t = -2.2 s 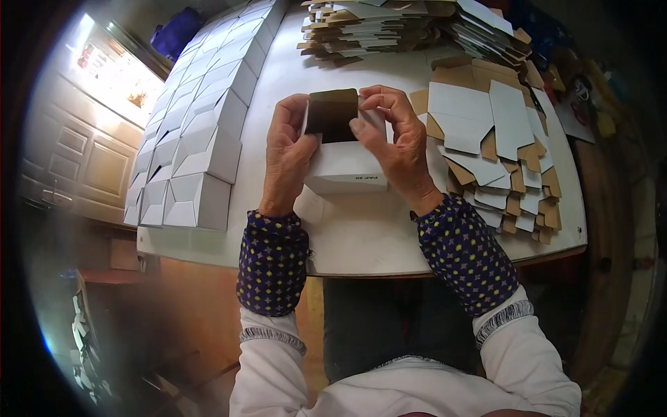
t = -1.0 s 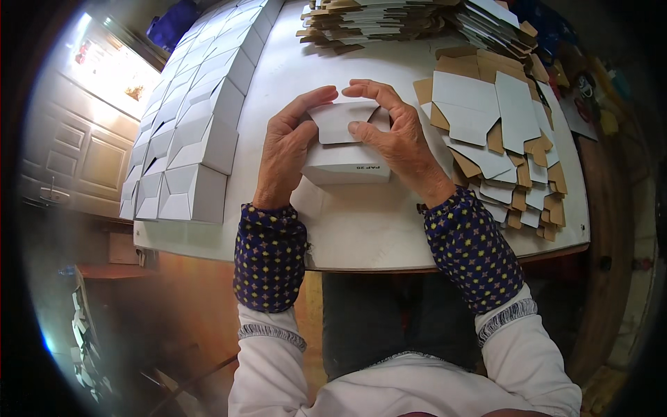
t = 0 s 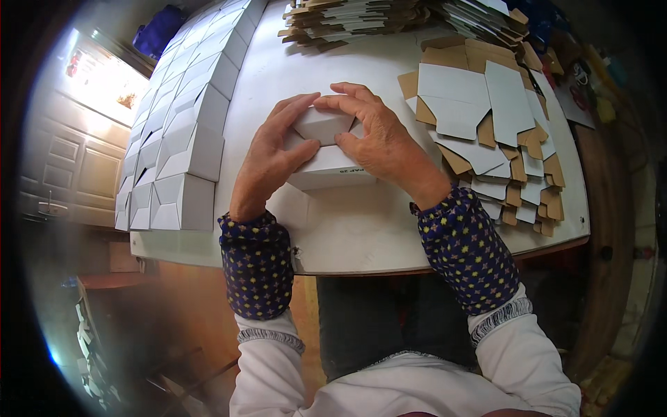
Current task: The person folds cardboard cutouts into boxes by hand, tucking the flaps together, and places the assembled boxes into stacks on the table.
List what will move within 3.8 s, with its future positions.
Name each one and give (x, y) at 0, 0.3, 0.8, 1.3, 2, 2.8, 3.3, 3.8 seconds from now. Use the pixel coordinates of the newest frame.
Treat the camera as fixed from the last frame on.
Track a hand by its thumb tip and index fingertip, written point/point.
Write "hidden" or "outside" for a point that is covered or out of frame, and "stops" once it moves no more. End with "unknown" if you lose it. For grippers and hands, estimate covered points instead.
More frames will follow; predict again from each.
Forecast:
white cardboard box: (328, 148) (328, 146) (322, 146) (326, 150) (171, 298) (136, 247) (138, 242) (138, 242)
left hand: (320, 142)/(321, 101) (307, 120)/(297, 94) (272, 102)/(285, 80) (373, 183)/(315, 125) (219, 293)/(161, 288) (152, 251)/(127, 256) (155, 242)/(129, 255) (156, 242)/(130, 255)
right hand: (340, 136)/(321, 108) (344, 123)/(329, 96) (346, 106)/(350, 77) (376, 108)/(357, 95) (360, 109)/(321, 139) (338, 129)/(321, 152) (331, 131)/(314, 155) unknown

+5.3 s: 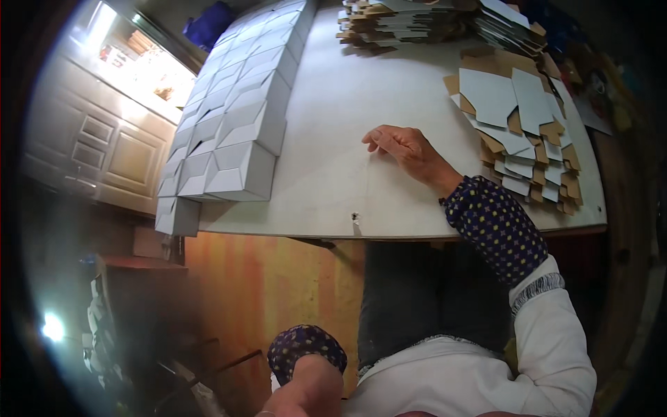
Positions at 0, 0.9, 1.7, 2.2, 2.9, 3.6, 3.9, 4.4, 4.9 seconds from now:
white cardboard box folded from a cutout: (502, 97) (502, 97) (502, 97) (502, 97) (495, 94) (478, 60) (399, 69) (373, 90) (390, 107)
left hand: outside (255, 194)/(195, 179) (252, 191)/(197, 180) (241, 207)/(199, 200) (435, 113)/(432, 85) (387, 97)/(376, 69) (362, 98)/(355, 71) (345, 89)/(328, 60) (363, 105)/(356, 70)
right hand: (378, 135)/(369, 147) (371, 141)/(365, 151) (372, 143)/(365, 150) (387, 144)/(387, 141) (504, 108)/(508, 104) (504, 98)/(518, 60) (438, 85)/(458, 57) (397, 117)/(409, 60) (402, 120)/(407, 79)

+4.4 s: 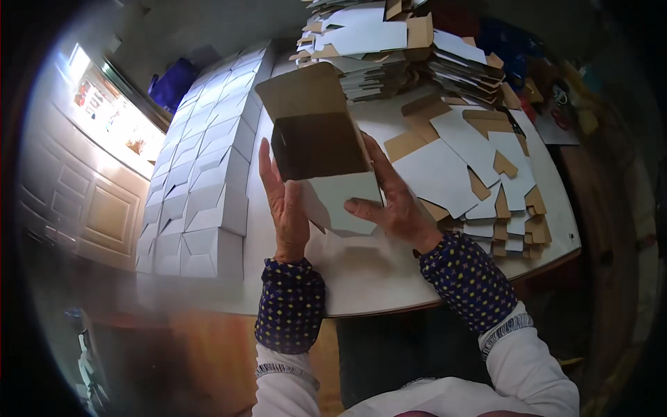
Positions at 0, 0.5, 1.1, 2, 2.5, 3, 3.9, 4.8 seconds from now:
white cardboard box folded from a cutout: (325, 172) (342, 190) (347, 205) (359, 212) (360, 212) (354, 210) (355, 213) (349, 213)
left hand: (296, 180)/(278, 145) (313, 199)/(305, 156) (275, 195)/(317, 160) (302, 198)/(330, 177) (302, 188)/(324, 178) (305, 187)/(321, 174) (320, 187)/(324, 174) (302, 184)/(320, 185)
right hand: (347, 206)/(358, 137) (352, 210)/(354, 166) (366, 193)/(368, 164) (407, 161)/(377, 156) (399, 179)/(376, 160) (389, 186)/(376, 166) (369, 185)/(374, 167) (363, 186)/(365, 176)

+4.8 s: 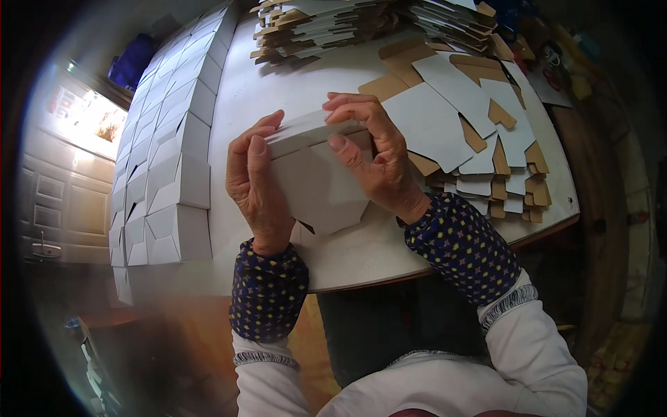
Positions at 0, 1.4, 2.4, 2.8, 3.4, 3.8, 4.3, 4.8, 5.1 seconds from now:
white cardboard box folded from a cutout: (319, 170) (303, 180) (318, 169) (328, 159) (322, 162) (315, 162) stops
left hand: (257, 138)/(281, 137) (250, 138)/(263, 133) (268, 148)/(255, 109) (310, 178)/(287, 107) (298, 156)/(290, 104) (281, 141)/(280, 103) (280, 149)/(268, 105) (290, 154)/(283, 113) (278, 149)/(273, 113)
right hand: (334, 135)/(336, 123) (345, 130)/(336, 97) (358, 127)/(350, 94) (376, 117)/(375, 82) (362, 132)/(362, 81) (346, 142)/(347, 82) (338, 150)/(341, 85) (326, 156)/(315, 108) (327, 139)/(322, 108)

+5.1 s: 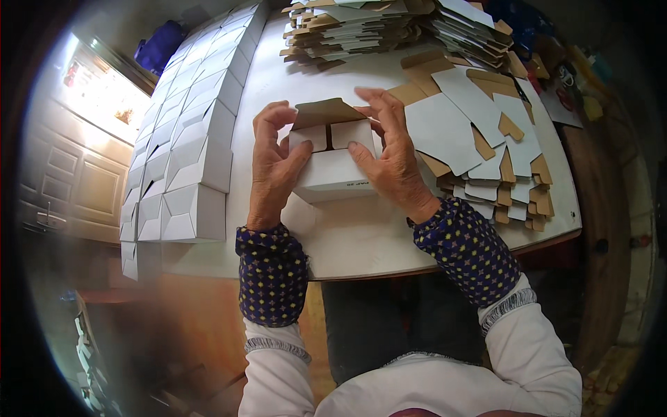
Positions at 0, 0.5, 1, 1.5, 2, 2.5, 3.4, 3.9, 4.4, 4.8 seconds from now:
white cardboard box folded from a cutout: (333, 156) (333, 160) (334, 162) (336, 163) (335, 163) (335, 162) (337, 161) (335, 161) (336, 168) (341, 176)
left hand: (304, 140)/(303, 107) (314, 158)/(328, 121) (325, 147)/(330, 120) (326, 143)/(319, 112) (328, 146)/(318, 115) (330, 148)/(317, 120) (334, 154)/(322, 126) (337, 156)/(321, 127) (339, 164)/(322, 137) (339, 172)/(330, 142)
right hand: (351, 134)/(349, 106) (344, 154)/(335, 129) (348, 152)/(336, 135) (351, 148)/(337, 129) (352, 147)/(337, 128) (356, 154)/(339, 120) (349, 193)/(342, 186) (349, 194)/(345, 193) (349, 205)/(345, 203) (357, 211)/(348, 208)

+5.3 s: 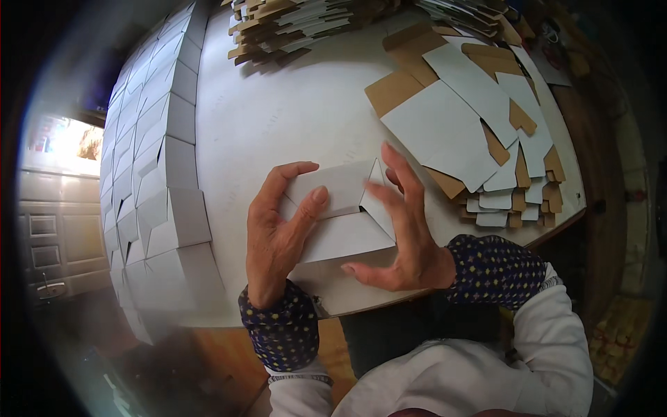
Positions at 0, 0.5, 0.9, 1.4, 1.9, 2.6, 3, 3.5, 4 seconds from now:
white cardboard box folded from a cutout: (337, 212) (337, 211) (343, 212) (335, 240) (321, 255) (316, 300) (188, 359) (163, 331) (166, 331)
left hand: (328, 206)/(313, 174) (327, 197)/(308, 157) (328, 193)/(309, 148) (289, 242)/(261, 204) (288, 244)/(249, 205) (366, 298)/(261, 279) (219, 342)/(180, 361) (191, 313)/(171, 333) (227, 379)/(200, 357)
right hand: (351, 252)/(358, 193) (355, 241)/(364, 152) (368, 214)/(368, 140) (362, 220)/(350, 174) (348, 265)/(323, 176) (376, 266)/(319, 178) (364, 223)/(320, 180) (355, 219)/(323, 189) (333, 230)/(314, 216)

